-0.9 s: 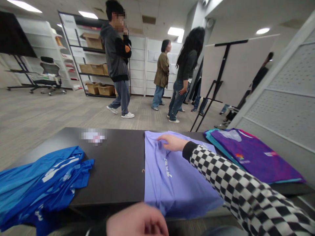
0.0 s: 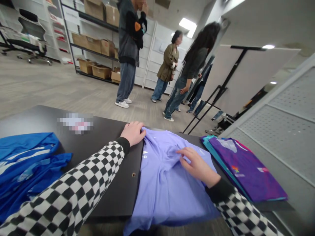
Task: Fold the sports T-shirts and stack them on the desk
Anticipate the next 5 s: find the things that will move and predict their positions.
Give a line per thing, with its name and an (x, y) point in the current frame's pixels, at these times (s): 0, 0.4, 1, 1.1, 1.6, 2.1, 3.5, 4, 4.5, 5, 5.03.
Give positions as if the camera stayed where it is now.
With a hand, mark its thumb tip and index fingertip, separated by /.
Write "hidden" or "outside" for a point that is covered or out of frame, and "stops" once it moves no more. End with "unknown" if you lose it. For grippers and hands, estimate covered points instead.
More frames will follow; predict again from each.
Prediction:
lavender sports T-shirt: (170, 178) (169, 177) (167, 179) (167, 179) (169, 178) (167, 180) (168, 166) (172, 173) (171, 174) (173, 176) (173, 176)
left hand: (144, 131)/(143, 130) (147, 125)/(145, 128) (142, 129)/(140, 130) (143, 127)/(141, 129) (144, 167)/(147, 150) (144, 149)/(145, 138) (154, 157)/(154, 143) (153, 157)/(154, 143) unknown
right hand: (181, 159)/(174, 155) (170, 161)/(166, 155) (173, 159)/(171, 156) (173, 160)/(171, 157) (174, 148)/(172, 144) (170, 150)/(169, 142) (163, 177)/(155, 162) outside outside/(158, 225) outside outside/(145, 234)

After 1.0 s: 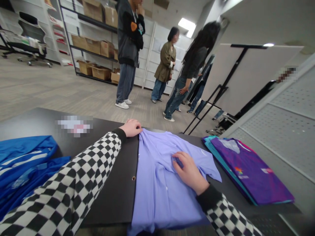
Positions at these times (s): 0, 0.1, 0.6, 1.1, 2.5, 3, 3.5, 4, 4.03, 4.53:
lavender sports T-shirt: (168, 181) (168, 181) (170, 181) (168, 182) (169, 168) (173, 175) (173, 176) (174, 179) stops
left hand: (142, 130)/(140, 131) (143, 128)/(140, 130) (144, 169)/(147, 152) (144, 151)/(145, 139) (154, 159)/(154, 145) (154, 158)/(154, 144) unknown
right hand: (174, 161)/(172, 158) (174, 161)/(171, 158) (175, 149)/(172, 145) (171, 151)/(170, 143) (163, 181)/(156, 165) outside outside/(160, 230) outside outside outside

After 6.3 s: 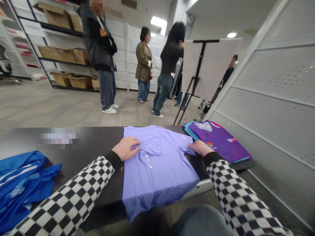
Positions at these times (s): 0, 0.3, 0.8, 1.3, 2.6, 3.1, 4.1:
lavender sports T-shirt: (157, 165) (157, 166) (148, 168) (148, 165) (145, 162) (149, 164) (145, 166)
left hand: (138, 147)/(141, 144) (140, 154)/(145, 147) (126, 143)/(130, 145) (130, 141)/(130, 143) (185, 186)/(182, 179) (181, 187)/(174, 195) (171, 196)/(165, 195)

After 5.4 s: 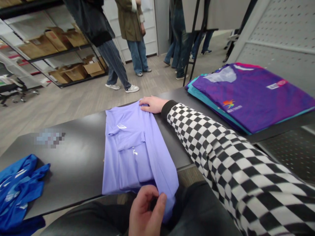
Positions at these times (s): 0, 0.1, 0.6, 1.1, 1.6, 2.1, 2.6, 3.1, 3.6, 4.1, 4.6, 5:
lavender sports T-shirt: (134, 149) (135, 150) (135, 149) (138, 148) (138, 151) (140, 151) (141, 151) (140, 149) (139, 146) (134, 148) stops
left hand: (163, 189)/(159, 195) (163, 190)/(158, 197) (162, 192)/(161, 198) (143, 208)/(140, 209) (115, 127)/(111, 130) (110, 125)/(109, 125) (128, 134)/(127, 124) (133, 135)/(130, 123) (142, 187)/(146, 182) (166, 189)/(167, 196) (162, 195)/(162, 186) (155, 195)/(156, 206)
right hand: (142, 109)/(139, 107) (142, 109)/(139, 107) (143, 109)/(138, 106) (143, 109)/(138, 106) (143, 109)/(139, 106) (141, 107)/(139, 105) (148, 100)/(143, 100) (139, 109)/(136, 106) stops

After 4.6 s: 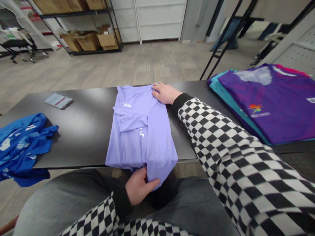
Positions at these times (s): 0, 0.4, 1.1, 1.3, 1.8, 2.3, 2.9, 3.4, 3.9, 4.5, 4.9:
lavender sports T-shirt: (141, 131) (141, 131) (141, 132) (141, 131) (141, 131) (143, 130) (142, 130) (142, 137) (142, 150) (131, 204) (127, 196)
left hand: (160, 179)/(160, 171) (152, 177)/(151, 187) (153, 180)/(152, 183) (149, 173)/(152, 171) (144, 167)/(144, 173) (140, 167)/(138, 178) (126, 170)/(122, 162) (129, 174)/(130, 166) (134, 202)/(134, 192) outside/(107, 232) outside

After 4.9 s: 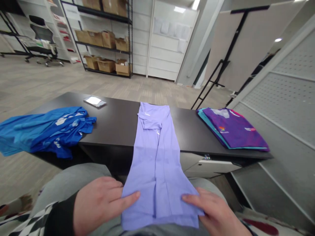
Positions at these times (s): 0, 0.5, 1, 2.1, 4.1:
lavender sports T-shirt: (157, 159) (159, 124) (156, 131) (155, 121) (144, 164)
left hand: (125, 202)/(137, 197) (145, 111)/(147, 114) (145, 105)/(141, 108) (135, 130)/(139, 124) (119, 142)/(120, 150)
right hand: (193, 208)/(180, 199) (180, 114)/(177, 116) (168, 109)/(168, 110) (186, 131)/(182, 131) (186, 151)/(185, 153)

